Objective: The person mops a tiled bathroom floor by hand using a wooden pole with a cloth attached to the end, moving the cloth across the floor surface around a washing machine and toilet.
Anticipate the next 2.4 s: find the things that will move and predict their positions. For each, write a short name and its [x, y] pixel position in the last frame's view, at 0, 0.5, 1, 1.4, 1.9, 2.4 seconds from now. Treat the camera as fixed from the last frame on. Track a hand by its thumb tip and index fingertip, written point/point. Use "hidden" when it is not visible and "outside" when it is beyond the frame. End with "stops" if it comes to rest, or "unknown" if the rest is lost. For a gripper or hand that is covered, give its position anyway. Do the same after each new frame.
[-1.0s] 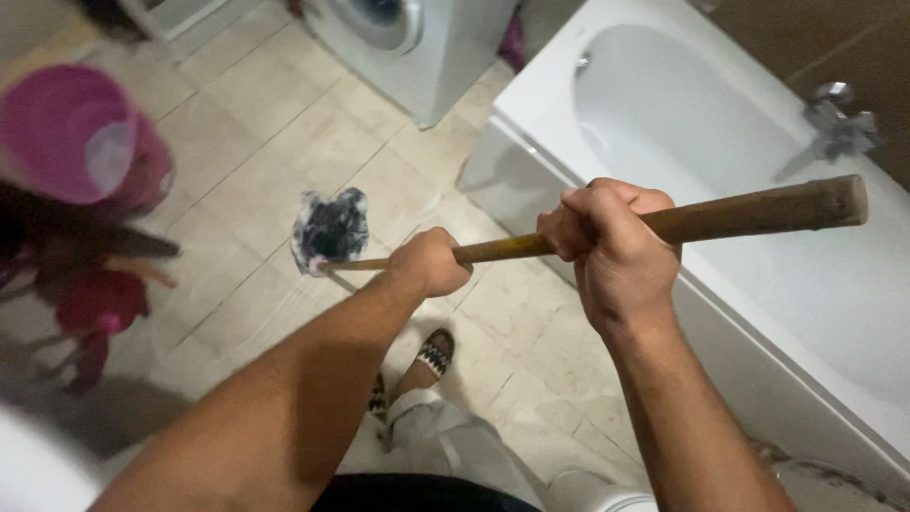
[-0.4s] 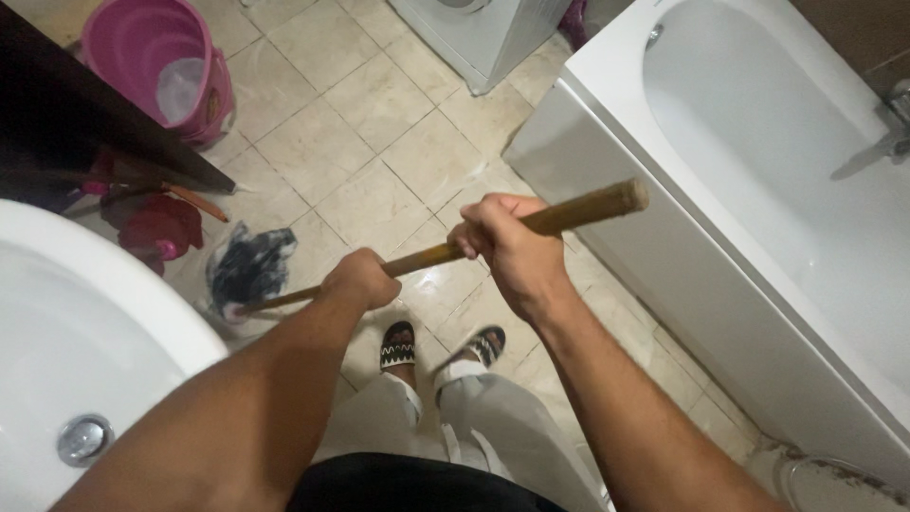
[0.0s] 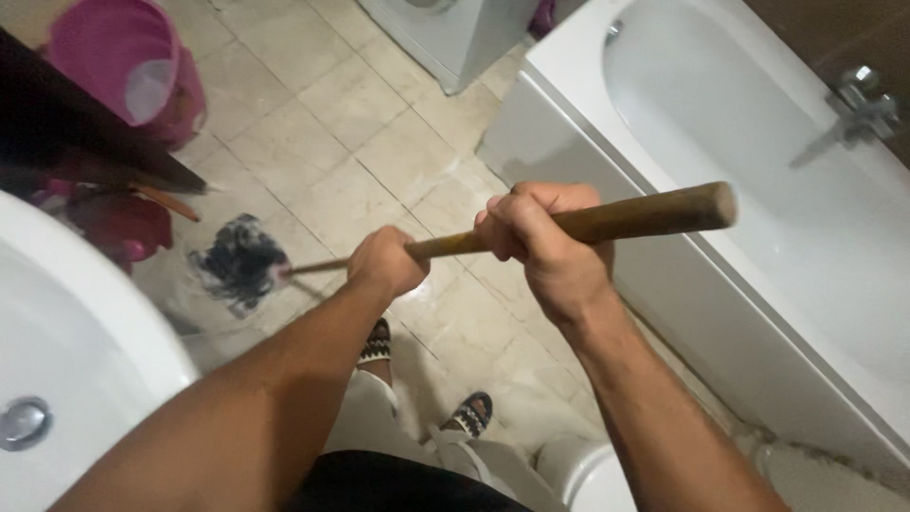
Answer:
wooden-handled mop with dark cloth head: [438, 246] [683, 312] [687, 339] [545, 306] [576, 314] [716, 335]
left hand: [422, 265]/[418, 266] [623, 296]/[614, 300] [625, 340]/[609, 323] [508, 318]/[494, 306] [535, 315]/[526, 317] [647, 325]/[638, 325]
right hand: [504, 200]/[512, 248] [837, 360]/[851, 431] [861, 347]/[865, 403] [650, 279]/[665, 321] [703, 297]/[719, 354] [905, 375]/[901, 441]

